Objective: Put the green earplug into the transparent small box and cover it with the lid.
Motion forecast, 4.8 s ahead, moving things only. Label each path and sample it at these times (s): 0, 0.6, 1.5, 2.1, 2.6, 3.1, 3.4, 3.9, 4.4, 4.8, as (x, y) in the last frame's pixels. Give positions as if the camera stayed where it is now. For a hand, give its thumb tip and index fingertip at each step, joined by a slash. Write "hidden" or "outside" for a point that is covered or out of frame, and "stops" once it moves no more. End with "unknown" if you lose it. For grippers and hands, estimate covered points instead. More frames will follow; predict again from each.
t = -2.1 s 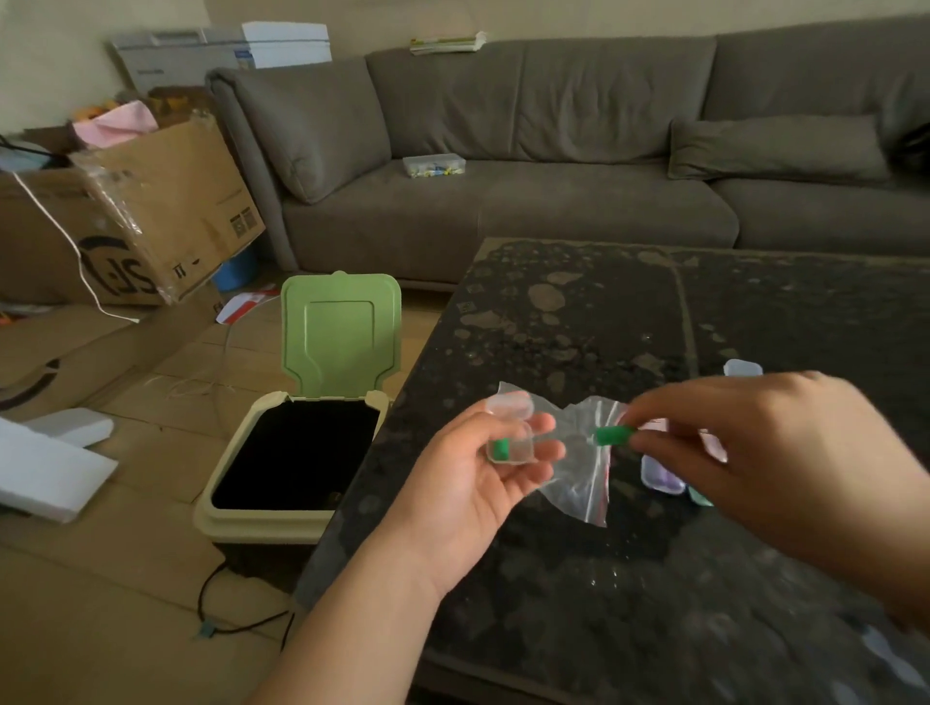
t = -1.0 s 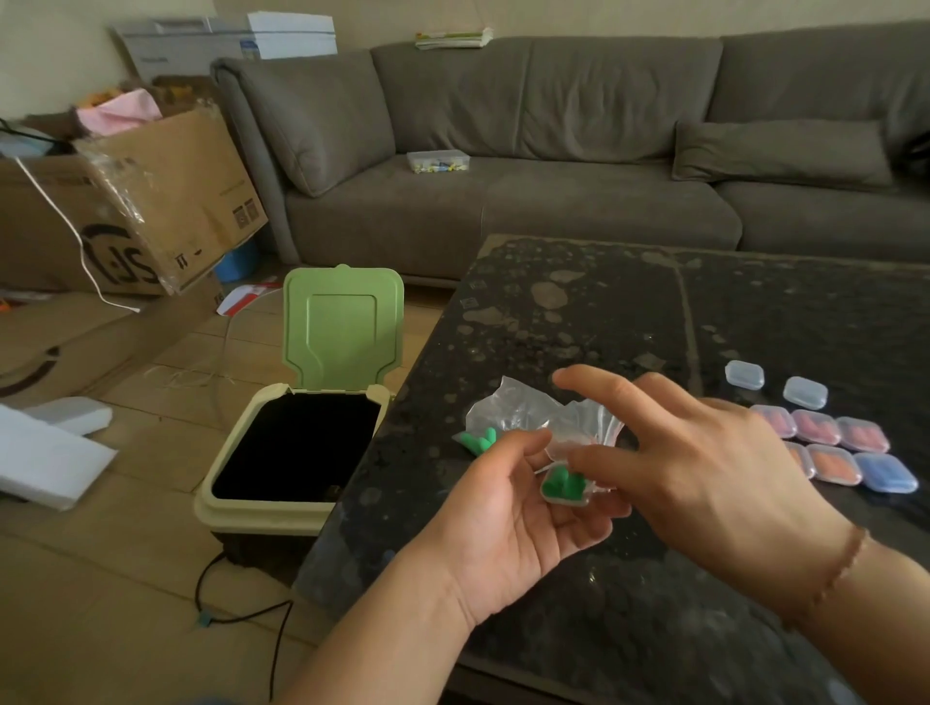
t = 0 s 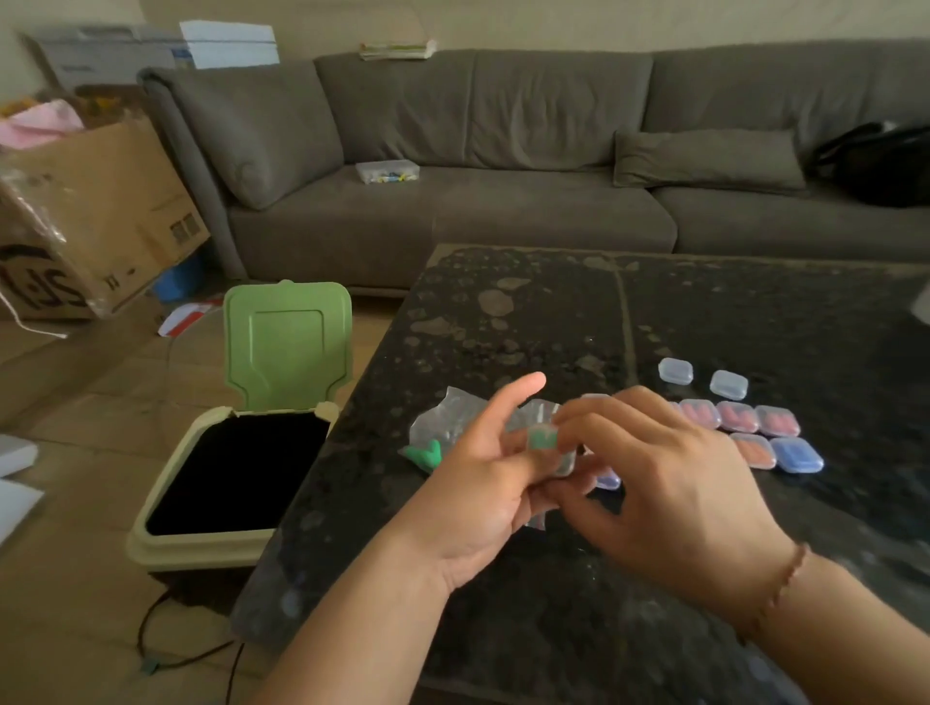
small transparent lidded box: (548, 446) (757, 494) (733, 487) stops
small transparent lidded box: (728, 384) (728, 384) (728, 384) (658, 376) (612, 424) (550, 428) (532, 447) (403, 401) (409, 409) (413, 413)
clear zip plastic bag: (458, 424) (458, 424) (458, 424) (458, 424) (458, 424) (458, 424) (458, 424) (458, 424) (483, 450) (481, 460)
green foam earplug: (546, 439) (761, 495) (739, 485) stops
green foam earplug: (538, 439) (746, 494) (724, 485) stops
left hand: (562, 443)/(553, 370) (694, 477)/(718, 441) (711, 482)/(717, 459) (620, 370)/(684, 387) (583, 420)/(630, 422) (538, 428)/(567, 422) (516, 438)/(544, 438) (403, 401)/(424, 396) (402, 407)/(426, 411) (408, 407)/(432, 415)
right hand: (554, 484)/(561, 456) (760, 508)/(747, 474) (695, 400)/(684, 398) (683, 400)/(653, 387) (639, 433)/(646, 430) (578, 438)/(582, 434) (553, 419)/(557, 411) (563, 465)/(556, 480) (482, 456)/(479, 463) (458, 479)/(473, 448)

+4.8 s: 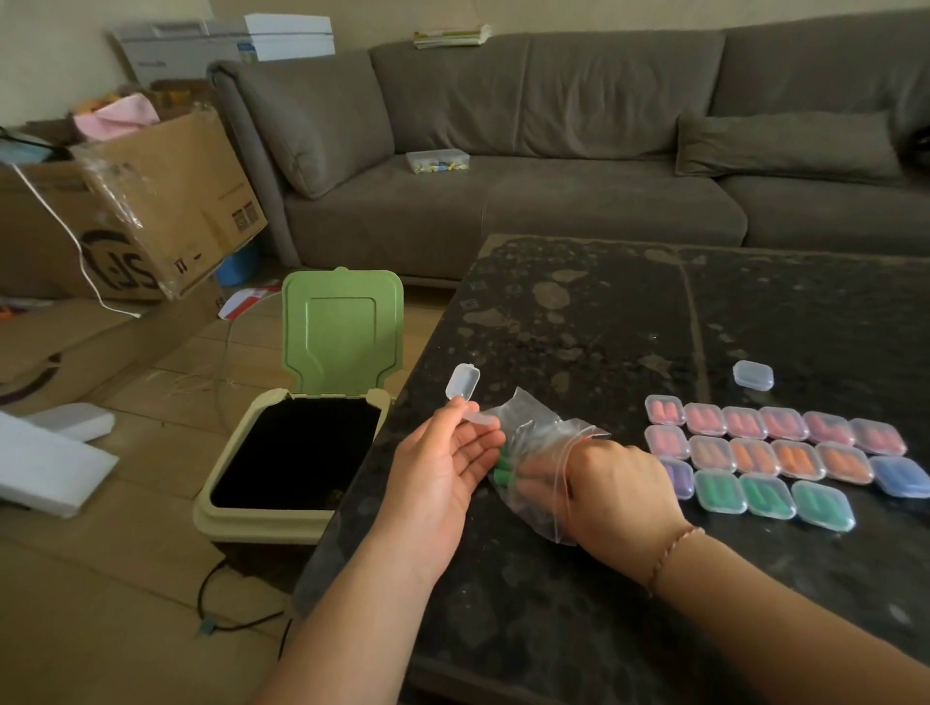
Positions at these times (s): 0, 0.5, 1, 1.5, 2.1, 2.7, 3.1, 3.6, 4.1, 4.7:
small transparent lidded box: (472, 406) (478, 405) (514, 407) (576, 429) (549, 423) (499, 406) (486, 415) (495, 420) (497, 421) (503, 419)
clear zip plastic bag: (543, 459) (572, 457) (647, 503) (647, 503) (647, 503) (594, 471) (576, 467) (568, 465) (562, 475) (563, 476)
green foam earplug: hidden (589, 493) (674, 427) (609, 431) (545, 435) (502, 403) (491, 412) (501, 420) (503, 419) (507, 416)
left hand: (467, 399)/(491, 408) (477, 406)/(503, 413) (494, 407)/(528, 397) (567, 444)/(591, 415) (538, 438)/(550, 398) (488, 414)/(501, 394) (473, 417)/(497, 405) (483, 423)/(504, 412) (483, 423)/(504, 411) (490, 420)/(507, 404)
right hand: (516, 477)/(530, 445) (598, 480)/(586, 475) (679, 425)/(691, 435) (563, 423)/(574, 437) (653, 397)/(654, 422) (598, 471)/(591, 473) (581, 496)/(566, 502) (536, 471)/(557, 463) (542, 482)/(555, 438) (545, 480)/(558, 451)

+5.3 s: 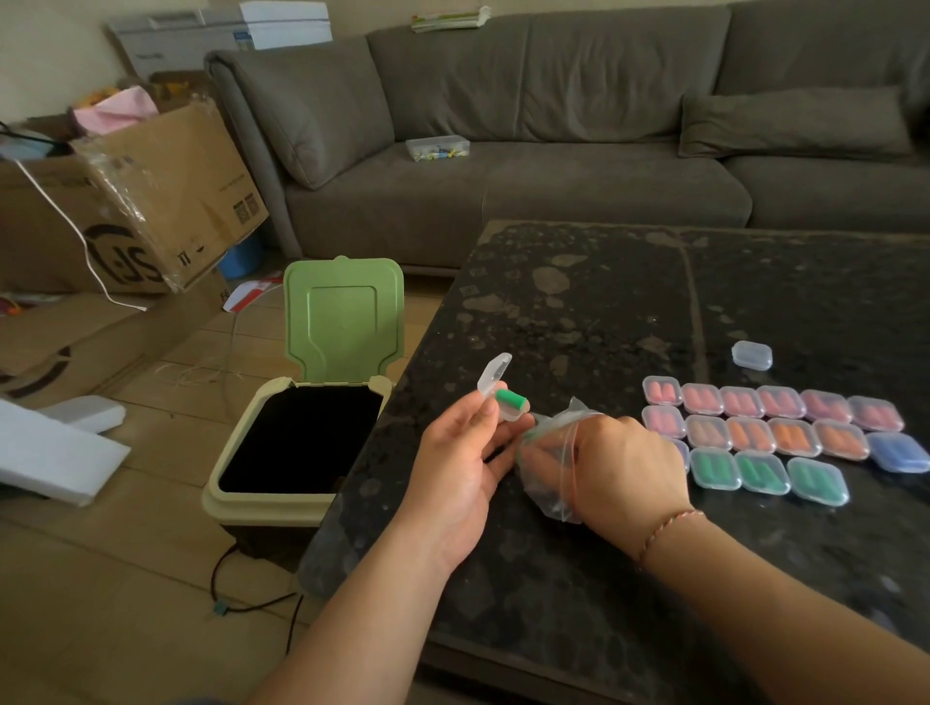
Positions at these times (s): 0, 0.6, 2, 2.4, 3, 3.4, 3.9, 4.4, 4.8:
small transparent lidded box: (507, 400) (498, 390) (497, 381) (507, 384) (509, 383) (512, 384) (570, 409) (577, 408) (593, 406)
clear zip plastic bag: (555, 459) (549, 457) (553, 451) (556, 460) (564, 456) (578, 463) (610, 475) stops
green foam earplug: (511, 398) (502, 388) (502, 378) (511, 381) (513, 382) (515, 380) (567, 412) (575, 421) (583, 413)
green foam earplug: hidden hidden hidden hidden hidden (625, 446) (595, 380) (584, 398) (604, 408)
left hand: (492, 402)/(509, 389) (481, 392)/(501, 376) (484, 378)/(502, 366) (489, 380)/(509, 366) (497, 384)/(514, 371) (495, 385)/(511, 370) (559, 414)/(581, 377) (567, 414)/(595, 382) (565, 404)/(612, 391)
right hand: (536, 456)/(560, 440) (515, 463)/(526, 430) (533, 442)/(555, 416) (527, 459)/(561, 446) (543, 442)/(570, 440) (633, 449)/(634, 452) (599, 389)/(599, 384) (585, 402)/(588, 396) (653, 356)/(603, 327)

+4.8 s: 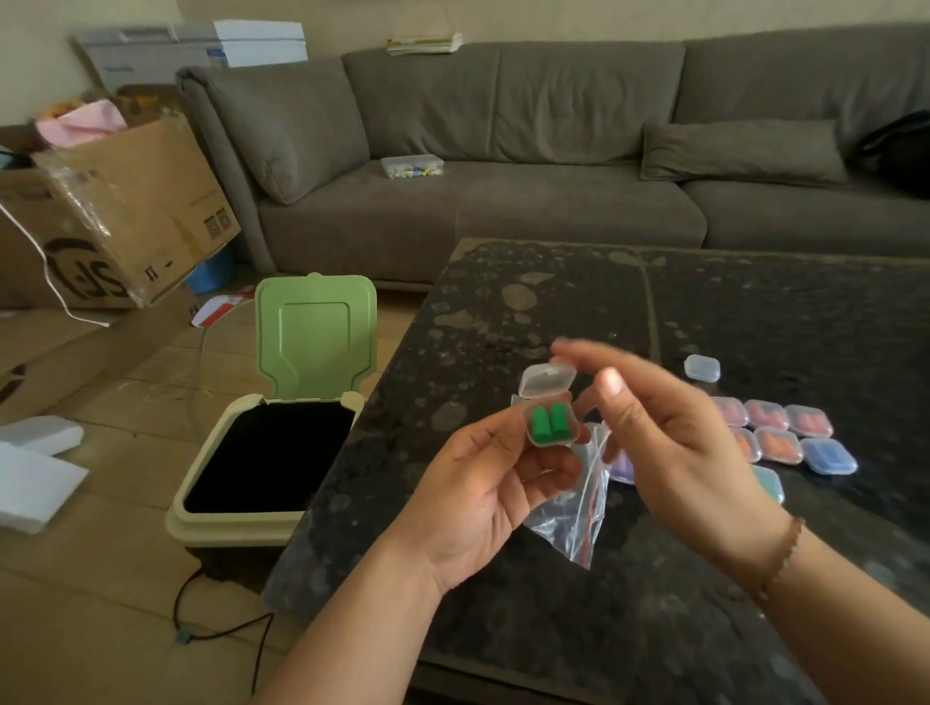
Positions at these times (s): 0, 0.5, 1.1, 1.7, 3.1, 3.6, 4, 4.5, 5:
small transparent lidded box: (549, 419) (693, 418) (831, 490) (809, 489) stops
small transparent lidded box: (702, 368) (702, 368) (702, 368) (702, 368) (606, 436) (564, 464) (422, 436) (438, 474) (439, 482)
clear zip plastic bag: (571, 504) (571, 504) (571, 504) (571, 504) (571, 504) (571, 504) (571, 504) (529, 451) (545, 404)
green foam earplug: (541, 424) (683, 418) (821, 489) (801, 489) stops
green foam earplug: (559, 420) (703, 419) (839, 490) (818, 491) stops
green foam earplug: hidden hidden hidden hidden hidden hidden hidden (502, 480) (484, 438)
green foam earplug: hidden hidden hidden hidden hidden hidden hidden (484, 460) (470, 409)
left hand: (525, 417)/(568, 403) (708, 431)/(692, 363) (806, 514)/(811, 470) (790, 479)/(797, 447) (643, 433)/(628, 415) (613, 517)/(588, 464) (429, 417)/(445, 414) (441, 454)/(433, 439) (442, 417)/(458, 374)
right hand: (597, 372)/(555, 345) (704, 457)/(738, 406) (839, 467)/(858, 461) (756, 375)/(763, 352) (641, 460)/(650, 453) (592, 464)/(600, 465) (539, 504)/(555, 518) (551, 454)/(564, 493) (606, 415)/(577, 450)

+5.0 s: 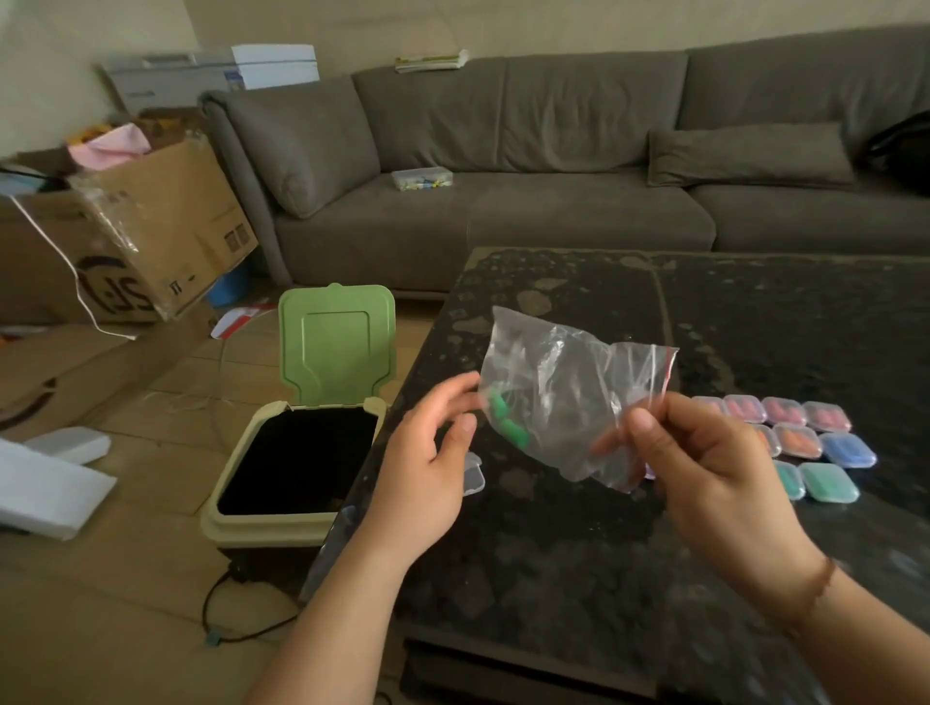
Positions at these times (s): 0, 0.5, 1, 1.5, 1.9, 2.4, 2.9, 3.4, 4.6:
small transparent lidded box: (471, 475) (471, 475) (471, 475) (471, 475) (471, 475) (465, 470) (481, 500) (486, 489) (489, 509)
clear zip plastic bag: (574, 398) (553, 406) (552, 430) (560, 453) (570, 408) (568, 441) stops
green foam earplug: (514, 433) (497, 439) (514, 455) (530, 467) (612, 425) (662, 465) (487, 500) (493, 479) (488, 518)
green foam earplug: (498, 407) (470, 420) (485, 440) (512, 437) (497, 396) (506, 440) stops
left hand: (470, 416)/(484, 375) (448, 416)/(457, 401) (470, 429)/(476, 416) (494, 433)/(501, 427) (478, 389)/(486, 378) (479, 471)/(474, 449) (478, 465)/(485, 469) (486, 468)/(496, 475) (467, 399)/(468, 388)
right hand: (631, 408)/(604, 443) (622, 420)/(596, 445) (566, 460)/(576, 463) (529, 480)/(534, 483) (611, 434)/(613, 437) (657, 473)/(673, 488) (488, 500)/(479, 493) (480, 487)/(490, 491) (621, 486)/(607, 483)

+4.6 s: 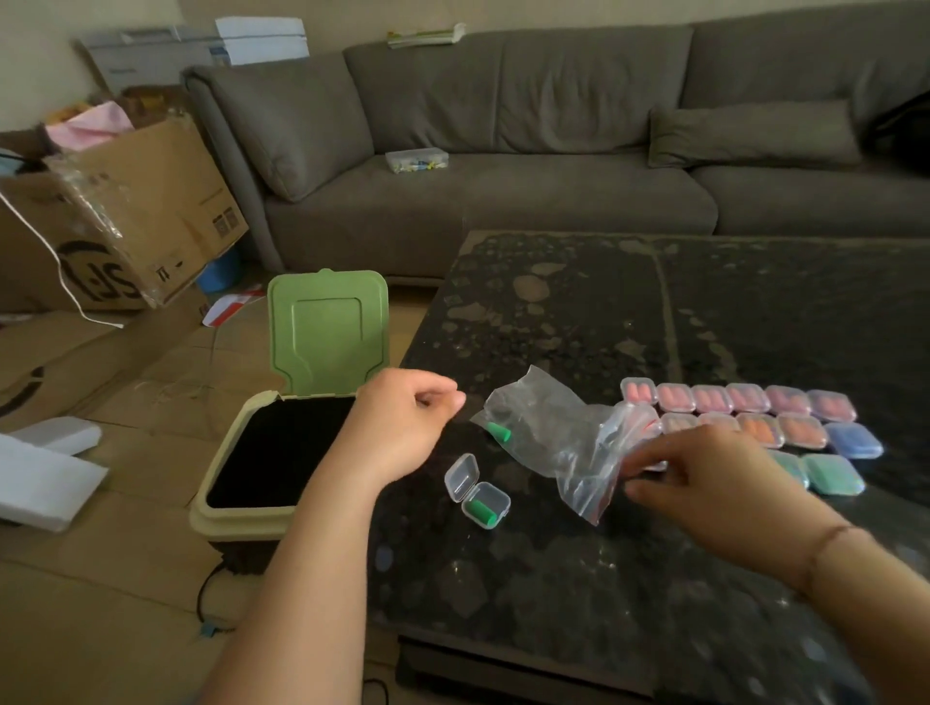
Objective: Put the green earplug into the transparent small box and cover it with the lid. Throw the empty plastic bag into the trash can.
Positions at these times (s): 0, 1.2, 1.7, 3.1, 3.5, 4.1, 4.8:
small transparent lidded box: (484, 503) (484, 503) (484, 503) (475, 504) (484, 506) outside hidden
clear zip plastic bag: (565, 435) (562, 427) (550, 423) (556, 419) (556, 419) (556, 419) (562, 436)
green foam earplug: (482, 512) (482, 512) (482, 512) (471, 507) (478, 508) (925, 442) hidden
green foam earplug: (498, 432) (526, 425) (624, 442) (479, 502) (493, 504) outside hidden
left hand: (462, 389)/(462, 377) (519, 418)/(518, 400) (487, 398)/(487, 385) (499, 512)/(483, 491) (499, 549)/(499, 492) (700, 441)/(690, 417) (528, 382)/(523, 390)
right hand: (622, 480)/(607, 476) (545, 443)/(569, 455) (633, 429)/(628, 440) (542, 483)/(522, 470) (492, 509)/(500, 511) (920, 436)/outside (818, 415)/(843, 467)

